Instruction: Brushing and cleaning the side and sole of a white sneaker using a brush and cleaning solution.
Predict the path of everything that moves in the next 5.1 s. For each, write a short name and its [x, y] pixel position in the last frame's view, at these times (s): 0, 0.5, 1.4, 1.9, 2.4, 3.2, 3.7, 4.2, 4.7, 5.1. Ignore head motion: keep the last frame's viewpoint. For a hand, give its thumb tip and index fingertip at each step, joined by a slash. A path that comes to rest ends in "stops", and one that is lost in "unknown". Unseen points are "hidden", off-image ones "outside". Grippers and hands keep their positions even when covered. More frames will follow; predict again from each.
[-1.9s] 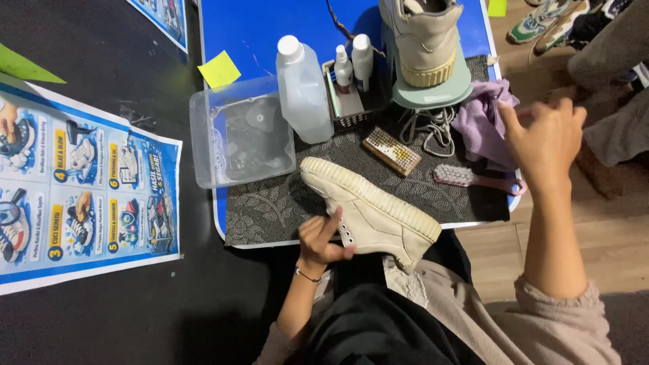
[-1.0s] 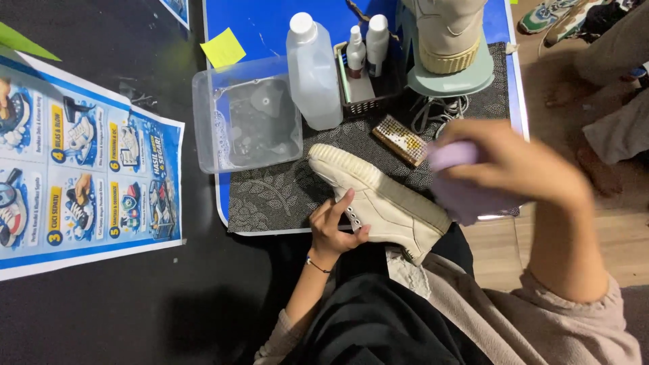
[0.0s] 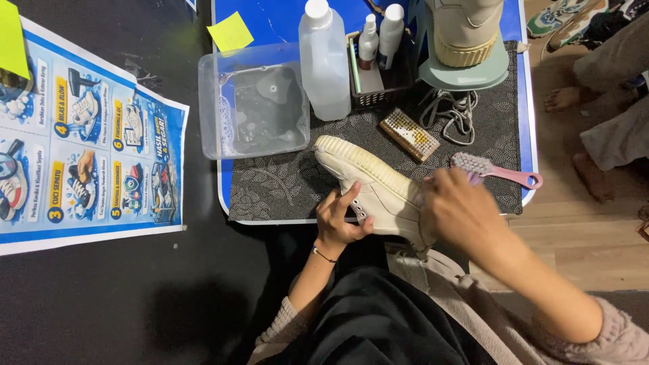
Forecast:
purple cloth: [471, 180] [370, 151] [370, 148] [373, 133] [384, 184] [378, 159] [405, 157] [409, 166] [399, 164] [444, 191]
right hand: [438, 204]/[438, 198] [346, 175]/[339, 165] [382, 167]/[368, 145] [316, 142]/[309, 144] [344, 123]/[343, 119] [381, 178]/[368, 168] [400, 170]/[389, 150] [408, 187]/[407, 159] [406, 187]/[388, 165] [457, 222]/[436, 196]

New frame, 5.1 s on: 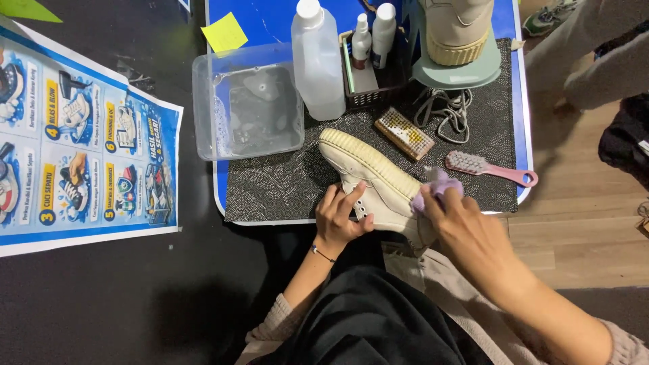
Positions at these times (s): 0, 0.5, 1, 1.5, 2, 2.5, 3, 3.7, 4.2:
white sneaker: [381, 189] [387, 190] [386, 189] [374, 188] [370, 186] [350, 183] [341, 189] [339, 181] [331, 193]
purple cloth: [438, 191] [510, 116] [490, 113] stops
left hand: [371, 219]/[363, 187] [384, 235]/[361, 185] [387, 224]/[360, 185] [346, 222]/[345, 178] [368, 209]/[354, 180] [331, 207]/[321, 177] [314, 203]/[323, 184] [316, 211]/[315, 174] [326, 211]/[343, 189]
right hand: [451, 222]/[431, 196] [520, 106]/[544, 73] [496, 134]/[500, 112] [418, 192]/[417, 172] [380, 168]/[392, 145] [368, 185]/[376, 172] [373, 184]/[371, 177] [405, 165]/[399, 173] [404, 164]/[405, 169]

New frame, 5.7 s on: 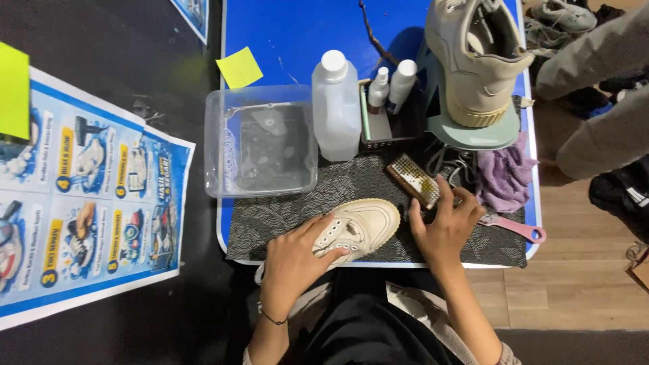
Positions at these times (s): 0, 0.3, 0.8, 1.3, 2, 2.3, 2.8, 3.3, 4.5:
white sneaker: [340, 233] [338, 236] [331, 222] [337, 222] [341, 232] [340, 235] [338, 233] [376, 238] [386, 233]
wooden scrub brush: [414, 180] [413, 181] [422, 189] [412, 190] [396, 195] [401, 193] [403, 196] [449, 223] [379, 184]
left hand: [348, 251]/[331, 214] [349, 250]/[335, 214] [328, 242]/[340, 211] [353, 238]/[363, 225] [354, 248]/[362, 244] [324, 273]/[325, 280] [323, 255]/[304, 242] [347, 250]/[340, 233] [360, 212]/[361, 225]
right hand: [417, 198]/[440, 178] [416, 204]/[437, 177] [429, 198]/[482, 179] [402, 196]/[408, 173] [387, 206]/[395, 202] [390, 207]/[383, 189] [394, 212]/[385, 192] [446, 237]/[435, 214] [388, 209]/[380, 192]

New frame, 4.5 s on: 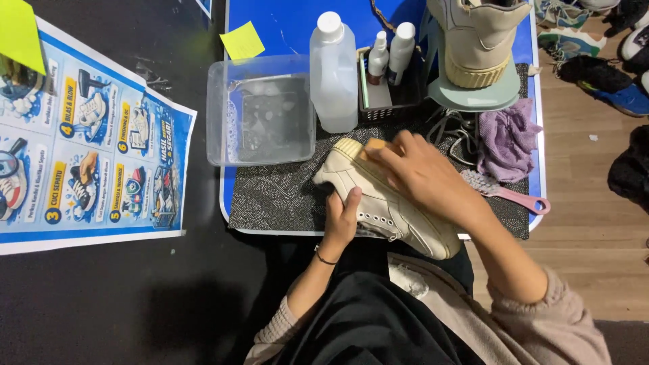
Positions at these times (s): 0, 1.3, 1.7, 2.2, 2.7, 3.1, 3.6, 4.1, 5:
wooden scrub brush: [379, 151] [366, 150] [351, 142] [264, 141] [267, 141] [264, 130] [235, 108] [243, 102] [270, 128]
left hand: [360, 179]/[361, 194] [352, 187]/[352, 208] [352, 188]/[354, 208] [357, 187]/[358, 206] [360, 189]/[361, 207] [358, 190]/[360, 206] [355, 179]/[357, 199] [357, 189]/[362, 191] [354, 185]/[360, 199]
right hand: [387, 175]/[380, 159] [378, 173]/[372, 166] [367, 163]/[356, 151] [285, 139]/[268, 130] [283, 140]/[276, 135] [285, 121]/[275, 115] [254, 128]/[234, 97] [256, 129]/[248, 94] [277, 155]/[276, 121]

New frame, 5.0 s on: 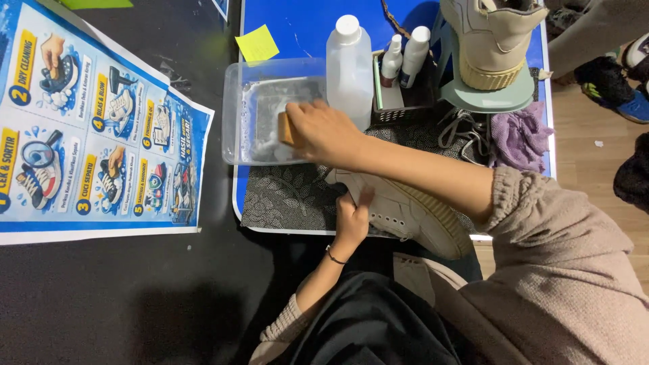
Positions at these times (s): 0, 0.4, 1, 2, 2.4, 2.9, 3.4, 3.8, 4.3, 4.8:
white sneaker: [402, 205] [401, 205] [401, 207] [402, 205] [401, 207] [402, 209] [401, 204] [404, 196] [414, 193] [420, 185]
wooden scrub brush: [288, 128] [293, 119] [295, 124] [296, 123] [295, 125] [298, 133] [307, 121] [328, 99] [445, 97] [553, 159]
left hand: [368, 186]/[373, 200] [370, 188]/[373, 204] [371, 185]/[374, 198] [370, 187]/[374, 200] [370, 186]/[374, 200] [368, 187]/[373, 202] [369, 188]/[370, 202] [375, 188]/[371, 205] [402, 192]/[373, 201] [412, 188]/[378, 192]
right hand: [294, 155]/[294, 121] [291, 143]/[305, 115] [299, 145]/[308, 113] [296, 147]/[309, 111] [298, 149]/[305, 114] [306, 153]/[304, 121] [309, 150]/[313, 110] [323, 115]/[335, 88] [458, 97]/[435, 100] [591, 172]/[556, 138]

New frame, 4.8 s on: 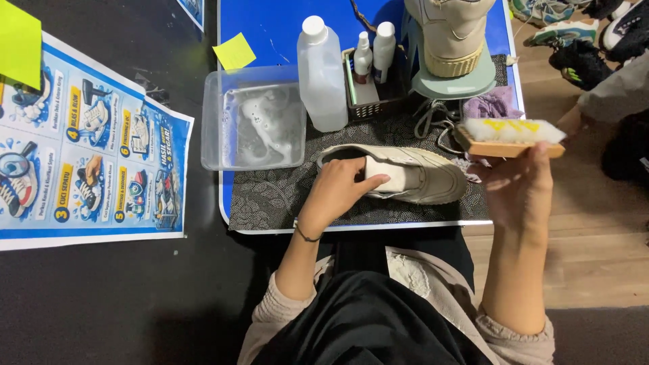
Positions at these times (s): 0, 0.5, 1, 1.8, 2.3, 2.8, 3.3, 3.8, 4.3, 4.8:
white sneaker: [393, 174] [391, 180] [380, 186] [381, 184] [382, 186] [384, 192] [383, 196] [381, 194] [380, 190] [389, 199]
wooden scrub brush: [510, 138] [459, 118] [236, 106] [253, 108] [264, 117] [270, 132] [269, 128] [274, 137] [271, 109] [357, 131]
left hand: [386, 178]/[354, 185] [382, 200]/[357, 205] [377, 202]/[364, 196] [378, 201]/[362, 196] [383, 202]/[363, 191] [382, 200]/[362, 190] [378, 198]/[361, 168] [377, 202]/[360, 179] [378, 211]/[356, 192] [373, 211]/[348, 230]
right hand: [540, 146]/[514, 119] [468, 127]/[471, 103] [251, 136]/[250, 99] [281, 118]/[258, 106] [282, 132]/[257, 105] [281, 159]/[272, 119] [273, 145]/[277, 113] [269, 153]/[284, 123] [259, 134]/[278, 98] [352, 109]/[337, 113]

